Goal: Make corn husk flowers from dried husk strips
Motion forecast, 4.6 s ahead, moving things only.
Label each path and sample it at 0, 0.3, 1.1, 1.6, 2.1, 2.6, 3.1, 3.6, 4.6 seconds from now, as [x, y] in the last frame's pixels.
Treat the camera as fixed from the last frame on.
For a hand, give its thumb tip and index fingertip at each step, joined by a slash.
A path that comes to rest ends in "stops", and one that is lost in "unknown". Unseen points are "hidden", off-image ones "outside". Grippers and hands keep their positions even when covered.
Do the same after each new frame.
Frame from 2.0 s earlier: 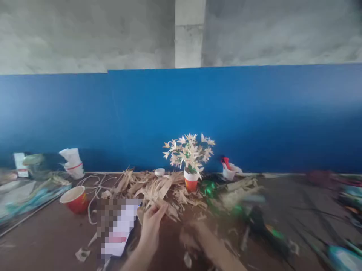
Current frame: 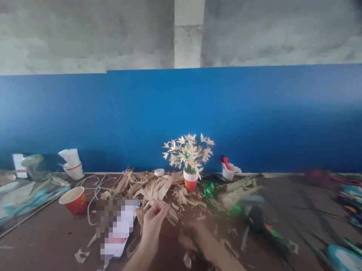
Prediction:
dark-handled scissors: [184, 230] [184, 229] [185, 230] [185, 232] [188, 236] [187, 237] [188, 237] [189, 236] [189, 230]
left hand: [170, 205]/[168, 212] [170, 205]/[170, 211] [168, 204]/[169, 208] [167, 203]/[169, 205] [167, 205]/[167, 212] [165, 202]/[164, 209] [165, 204]/[164, 208] [165, 204]/[163, 207] [165, 204]/[161, 207]
right hand: [178, 239]/[180, 239] [178, 236]/[179, 237] [179, 238]/[180, 238] [180, 243]/[181, 244] [179, 248]/[182, 249] [178, 251]/[182, 251] [179, 250]/[183, 252] [183, 251]/[182, 250] [182, 241]/[185, 245]

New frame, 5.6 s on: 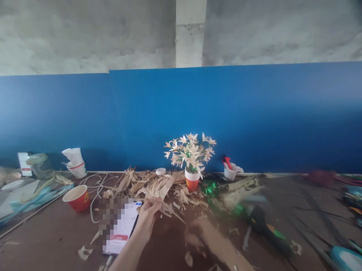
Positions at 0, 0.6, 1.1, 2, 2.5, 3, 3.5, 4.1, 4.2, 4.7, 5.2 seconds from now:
dark-handled scissors: [191, 230] [192, 233] [192, 233] [192, 234] [191, 223] [186, 200] [202, 207] [183, 209] [182, 208] [178, 206] [174, 203]
short corn husk piece: [164, 208] [166, 210] [167, 211] [168, 212] [163, 207] [172, 211] hidden hidden hidden hidden hidden
long pale corn husk leaf: hidden hidden hidden hidden hidden hidden hidden [165, 187] [165, 187] [168, 184] [168, 178]
left hand: [163, 203]/[160, 202] [167, 204]/[167, 202] [168, 205]/[169, 204] [169, 207]/[170, 205] [165, 201]/[165, 202] [172, 205]/[173, 211] [158, 211]/[160, 213] [151, 201]/[156, 195] [150, 198]/[155, 199] [163, 192]/[163, 190] [162, 185]/[161, 187]
right hand: [184, 233]/[185, 238] [184, 244]/[185, 245] [185, 246]/[185, 248] [184, 245]/[185, 247] [183, 229]/[185, 227] [178, 205]/[180, 206] [196, 201]/[196, 201] [185, 215]/[182, 217] [183, 215]/[180, 217] [184, 215]/[180, 214] [177, 211]/[173, 210]

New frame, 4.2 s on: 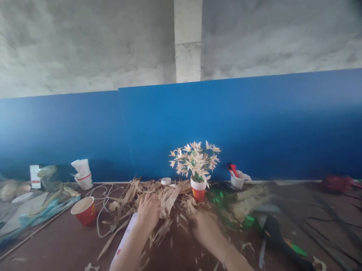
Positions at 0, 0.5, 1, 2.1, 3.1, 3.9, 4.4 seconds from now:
dark-handled scissors: [189, 220] [185, 217] [181, 215] [179, 210] [175, 211] stops
long pale corn husk leaf: [171, 197] [173, 194] [173, 187] [169, 182] stops
bundle of dried corn husks: [164, 201] [165, 197] [164, 202] [161, 204] [160, 208] stops
left hand: [156, 209]/[161, 210] [169, 203]/[169, 200] [168, 196]/[167, 197] [167, 189]/[164, 194] stops
right hand: [191, 228]/[189, 230] [192, 228]/[188, 226] [185, 223]/[180, 222] [191, 219]/[186, 214] [179, 217]/[174, 215] [176, 219]/[175, 219] [180, 218]/[177, 217]

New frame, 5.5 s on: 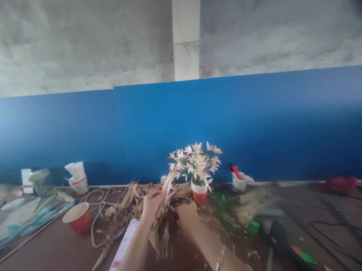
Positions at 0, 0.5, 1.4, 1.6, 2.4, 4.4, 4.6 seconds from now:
dark-handled scissors: [174, 212] [179, 216] [180, 215] [179, 213] [199, 194] [194, 248] [194, 246]
long pale corn husk leaf: [168, 186] [154, 176] [140, 168] [144, 175] [183, 168] [163, 224] [165, 223]
bundle of dried corn husks: [160, 214] [161, 203] [161, 196] [161, 196] [160, 198] stops
left hand: [165, 191]/[164, 193] [157, 186]/[155, 189] [150, 170]/[147, 174] [153, 174]/[151, 177] [156, 177]/[155, 182] [177, 219]/[177, 224] unknown
right hand: [180, 219]/[177, 217] [187, 223]/[182, 221] [184, 220]/[182, 221] [181, 216]/[180, 217] [190, 188]/[192, 184] [181, 251]/[178, 250] [185, 250]/[182, 253]

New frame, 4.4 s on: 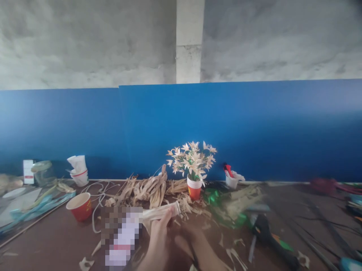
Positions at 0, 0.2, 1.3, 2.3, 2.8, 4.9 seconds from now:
dark-handled scissors: [187, 235] [187, 232] [199, 212] [196, 211] [191, 243] [193, 242]
long pale corn husk leaf: [159, 213] [162, 212] [171, 209] [170, 207] [161, 204] [163, 203]
right hand: [175, 236]/[173, 237] [178, 235]/[176, 239] [187, 219]/[187, 217] [192, 215]/[188, 220] [177, 241]/[176, 244] [182, 249]/[186, 254]

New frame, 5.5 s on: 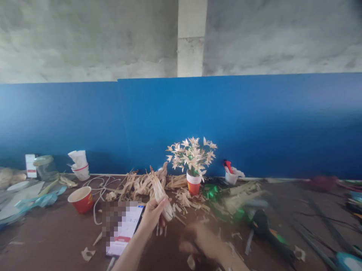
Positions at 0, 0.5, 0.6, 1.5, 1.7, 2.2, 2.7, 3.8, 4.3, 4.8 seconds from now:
left hand: [169, 198]/[171, 204] [169, 198]/[171, 203] [168, 198]/[171, 203] [168, 198]/[170, 200] [168, 197]/[170, 199] [165, 197]/[168, 198] [164, 197]/[167, 198] [165, 198]/[163, 203] [168, 199]/[165, 205] [171, 203]/[168, 210]
right hand: [179, 249]/[182, 248] [180, 247]/[182, 248] [181, 245]/[183, 248] [182, 244]/[184, 246] [183, 243]/[184, 245] [181, 241]/[184, 245] [179, 238]/[182, 241] [181, 237]/[182, 242] [185, 237]/[185, 242] [184, 237]/[186, 244]

